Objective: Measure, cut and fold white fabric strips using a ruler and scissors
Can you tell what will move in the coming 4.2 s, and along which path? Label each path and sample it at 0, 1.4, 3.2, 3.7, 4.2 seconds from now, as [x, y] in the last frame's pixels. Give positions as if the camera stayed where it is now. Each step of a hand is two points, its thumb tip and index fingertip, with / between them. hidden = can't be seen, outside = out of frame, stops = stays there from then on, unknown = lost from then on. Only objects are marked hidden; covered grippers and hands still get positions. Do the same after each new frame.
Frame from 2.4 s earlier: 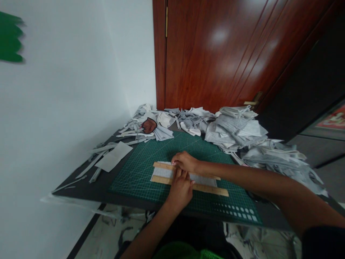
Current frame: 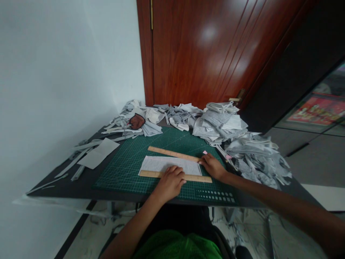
white fabric strip: [170, 164] [170, 164] [172, 195] stops
light wooden ruler: [175, 176] [144, 153] stops
orange-tinted wooden ruler: [177, 155] [182, 148] stops
large black scissors: [229, 167] [240, 177] hidden hidden [227, 218]
left hand: [184, 181]/[186, 180] [153, 150]/[155, 148] [194, 186]/[203, 185] stops
right hand: [201, 160]/[201, 163] [227, 184]/[233, 179] unknown

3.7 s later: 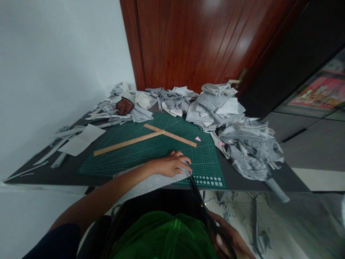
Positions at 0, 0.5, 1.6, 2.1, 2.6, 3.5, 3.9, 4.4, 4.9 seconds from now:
large black scissors: hidden [204, 206] [204, 206] [204, 206] [203, 202] [201, 199] stops
left hand: [182, 172]/[192, 175] [182, 174]/[191, 173] [181, 175]/[190, 169] [182, 175]/[190, 169] [182, 175]/[190, 168] [183, 176]/[188, 164] stops

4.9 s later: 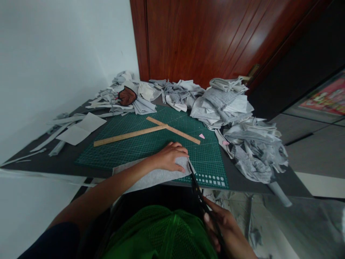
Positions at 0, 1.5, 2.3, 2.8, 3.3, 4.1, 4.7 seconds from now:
large black scissors: [202, 198] [200, 190] [198, 185] stops
left hand: [185, 173]/[189, 161] [185, 173]/[191, 149] [185, 174]/[192, 146] [183, 172]/[186, 148] [186, 174]/[187, 154] [185, 173]/[187, 156] [185, 174]/[187, 153]
right hand: [205, 211]/[197, 196] [199, 200]/[194, 186] [199, 192]/[196, 182] [197, 189]/[193, 179] [197, 192]/[196, 181] [199, 193]/[198, 182] [200, 192]/[198, 181]

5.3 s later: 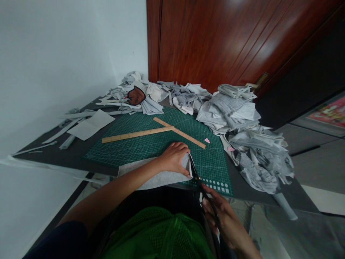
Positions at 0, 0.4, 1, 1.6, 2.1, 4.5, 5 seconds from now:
white fabric strip: [157, 177] [156, 177] [157, 177] [158, 177] [157, 177] [170, 150] [165, 157]
left hand: [189, 177]/[189, 155] [190, 178]/[191, 155] [189, 178]/[191, 155] [188, 178]/[191, 155] [189, 178]/[191, 152] [180, 175]/[178, 167] [169, 177]/[165, 170]

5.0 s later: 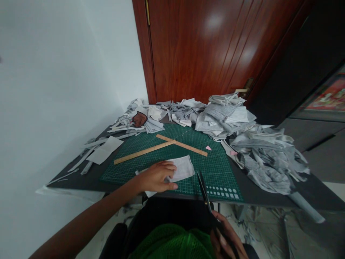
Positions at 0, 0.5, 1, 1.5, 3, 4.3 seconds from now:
white fabric strip: [170, 169] [158, 169] [158, 169] [159, 165] [165, 164] [165, 164]
light wooden ruler: [144, 151] [144, 151] [144, 151] [144, 151] [165, 173] [188, 179]
large black scissors: hidden [204, 215] [208, 206] [230, 171] [237, 170] [237, 170]
left hand: [177, 188]/[172, 182] [184, 176]/[189, 169] [186, 180]/[188, 177] [182, 172]/[187, 170] [173, 161]/[172, 160] [188, 175]/[192, 168]

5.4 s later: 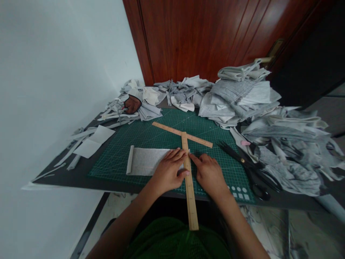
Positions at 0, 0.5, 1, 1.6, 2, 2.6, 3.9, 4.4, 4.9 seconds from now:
left hand: [187, 172]/[192, 155] [189, 174]/[191, 155] [195, 186]/[192, 156] [194, 188]/[192, 162] [192, 187]/[191, 163] [192, 187]/[191, 160] [193, 188]/[192, 156] stops
right hand: [200, 167]/[189, 155] [200, 166]/[190, 155] [201, 166]/[190, 155] [201, 165]/[190, 155] [200, 165]/[190, 155] [200, 165]/[190, 154] [200, 165]/[190, 155] [202, 159]/[193, 149] [201, 140]/[197, 133]

